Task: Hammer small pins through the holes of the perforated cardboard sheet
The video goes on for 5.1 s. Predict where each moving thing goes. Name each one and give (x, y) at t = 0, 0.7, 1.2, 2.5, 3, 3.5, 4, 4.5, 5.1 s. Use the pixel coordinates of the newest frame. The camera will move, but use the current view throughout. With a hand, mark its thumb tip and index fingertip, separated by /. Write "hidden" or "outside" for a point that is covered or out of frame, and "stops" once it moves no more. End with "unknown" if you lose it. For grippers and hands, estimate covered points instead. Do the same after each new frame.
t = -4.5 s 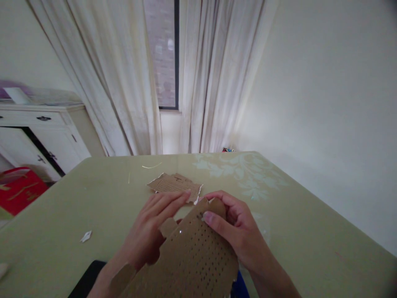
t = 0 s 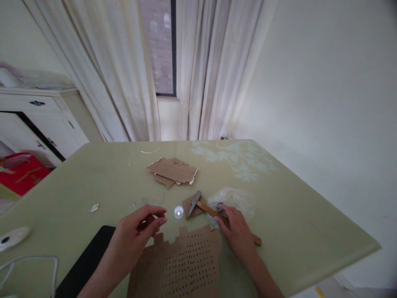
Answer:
wooden-handled hammer: (220, 217) (222, 220) (223, 221) (229, 236) (230, 233) (227, 242) (237, 244) (235, 249) (235, 250)
small metal pin: (159, 218) (180, 235) (183, 238) hidden (182, 239) stops
small metal pin: (163, 198) (163, 198) (163, 198) (163, 198) (163, 198) (163, 198) (171, 208) (183, 223) (184, 233)
left hand: (164, 216)/(164, 214) (178, 233)/(182, 239) (179, 235)/(184, 240) (181, 237)/(183, 247) (181, 258)/(183, 238) (179, 251)/(181, 237) (167, 196)/(165, 189) (182, 219)/(183, 223) (183, 232)/(186, 237)
right hand: (219, 216)/(218, 209) (221, 222)/(213, 213) (219, 220)/(213, 213) (216, 235)/(225, 247) (220, 231)/(226, 244) (213, 237)/(218, 248) (231, 237)/(230, 250) (228, 242)/(231, 258) (225, 244)/(230, 260)

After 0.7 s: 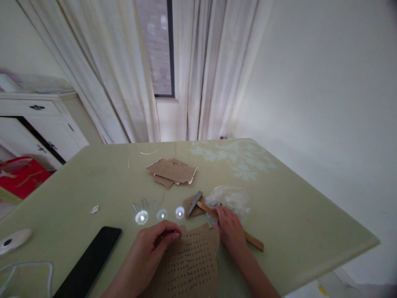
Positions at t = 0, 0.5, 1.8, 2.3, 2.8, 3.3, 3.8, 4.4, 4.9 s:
wooden-handled hammer: (221, 219) (222, 220) (226, 233) (228, 230) (225, 240) (234, 241) (233, 247) (233, 248) (230, 234)
small metal pin: (163, 198) (163, 198) (163, 198) (163, 198) (163, 198) (171, 208) (182, 222) (183, 232) (184, 234)
left hand: (176, 232)/(181, 238) (178, 234)/(183, 239) (180, 236)/(182, 246) (181, 256)/(183, 237) (179, 250)/(180, 236) (167, 197)/(164, 190) (180, 218)/(181, 222) (182, 231)/(185, 236) (181, 233)/(184, 239)
right hand: (221, 221)/(212, 212) (218, 219)/(213, 212) (214, 233)/(224, 245) (217, 229)/(224, 242) (211, 236)/(217, 247) (229, 235)/(229, 248) (226, 240)/(229, 256) (224, 242)/(229, 258) (219, 229)/(226, 244)

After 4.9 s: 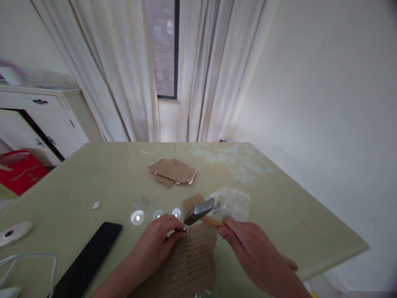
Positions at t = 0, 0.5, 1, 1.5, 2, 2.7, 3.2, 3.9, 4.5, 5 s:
wooden-handled hammer: (230, 231) (230, 238) (228, 243) (234, 242) (236, 251) (235, 248) (234, 248) (238, 248) (237, 242) (235, 245)
small metal pin: (156, 203) (156, 203) (156, 203) hidden hidden (187, 228) (188, 231) (189, 233) hidden hidden
left hand: (182, 230)/(184, 237) (180, 234)/(185, 241) (182, 252)/(184, 231) (160, 203)/(159, 208) (161, 206)/(157, 204) (185, 228)/(187, 232) (185, 230)/(188, 234) (186, 231)/(188, 237) (184, 234)/(188, 242) (184, 252)/(187, 229)
right hand: (219, 227)/(224, 242) (215, 234)/(221, 248) (213, 237)/(218, 248) (225, 235)/(228, 251) (225, 242)/(228, 258) (223, 242)/(227, 258) (223, 243)/(228, 260) (223, 240)/(230, 256) (218, 234)/(225, 250) (215, 238)/(222, 252)

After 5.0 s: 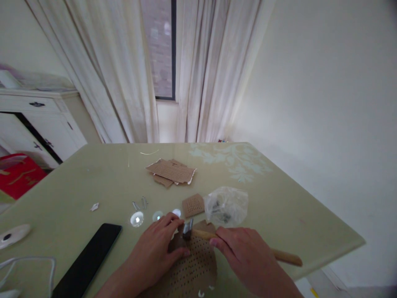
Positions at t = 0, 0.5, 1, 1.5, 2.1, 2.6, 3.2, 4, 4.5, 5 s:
wooden-handled hammer: (233, 243) (238, 245) (238, 247) (237, 247) (238, 247) (240, 234) (238, 241) (238, 244) (243, 250) (244, 250)
small metal pin: (134, 206) (134, 206) (144, 202) (152, 199) (191, 228) (192, 229) hidden hidden (191, 237) (191, 237)
small metal pin: hidden hidden hidden hidden (140, 201) (140, 201) (140, 201) (140, 201) (140, 201) (156, 198)
left hand: (183, 251)/(186, 229) (175, 232)/(176, 218) (134, 203)/(129, 208) (152, 202)/(154, 201) (191, 228)/(193, 233) (188, 231)/(192, 236) (187, 233)/(192, 240) (189, 240)/(193, 230) (136, 199)/(134, 205) (140, 202)/(134, 207)
right hand: (214, 236)/(221, 250) (222, 237)/(228, 252) (223, 241)/(229, 256) (222, 240)/(228, 256) (222, 242)/(228, 257) (227, 229)/(232, 246) (222, 234)/(229, 250) (222, 235)/(228, 251) (226, 242)/(232, 259) (227, 241)/(232, 258)

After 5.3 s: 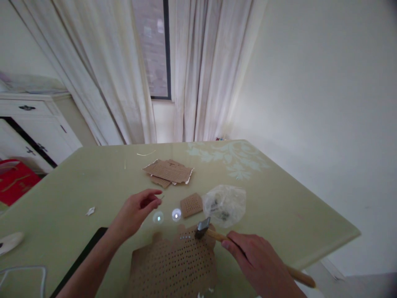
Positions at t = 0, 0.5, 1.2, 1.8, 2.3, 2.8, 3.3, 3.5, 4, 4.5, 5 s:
wooden-handled hammer: (241, 248) (240, 248) (244, 236) (242, 234) (243, 243) (244, 242) (246, 247) (247, 249) stops
small metal pin: (161, 197) (192, 228) (195, 229) (194, 231) (194, 233) stops
small metal pin: hidden (144, 203) (144, 203) (144, 203) (144, 203) (144, 203) (144, 203) (152, 202) (169, 201) (198, 227) (198, 228)
left hand: (159, 201)/(160, 200) (192, 227)/(193, 231) (191, 229)/(196, 234) (190, 231)/(195, 238) (191, 236)/(194, 241) (186, 232)/(189, 222) (137, 199)/(133, 205) (142, 204)/(136, 205) (168, 200)/(169, 199) (194, 226)/(197, 231) (193, 229)/(197, 233)
right hand: (224, 240)/(229, 255) (224, 241)/(229, 255) (228, 230)/(233, 245) (226, 228)/(234, 245) (223, 236)/(231, 250) (229, 235)/(232, 251) unknown

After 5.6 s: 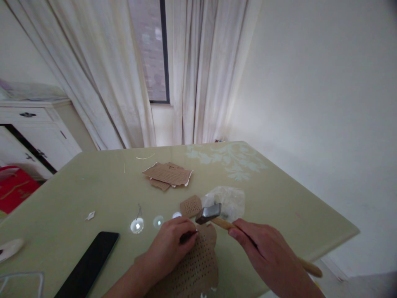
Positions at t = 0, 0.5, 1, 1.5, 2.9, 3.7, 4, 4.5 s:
wooden-handled hammer: (245, 235) (244, 242) (242, 238) (247, 234) (245, 246) (248, 252) stops
small metal pin: (139, 207) (139, 207) (139, 207) (139, 207) (139, 207) (200, 222) (201, 224) (203, 227)
left hand: (193, 234)/(198, 238) (194, 239)/(198, 238) (196, 242)/(198, 226) (198, 245)/(195, 224) (137, 214)/(136, 217) (200, 225)/(201, 228) (201, 229)/(203, 232) (201, 230)/(204, 236)
right hand: (228, 228)/(233, 244) (225, 234)/(232, 250) (227, 230)/(231, 246) (221, 225)/(229, 235) (236, 241)/(238, 256) (234, 244)/(238, 262) stops

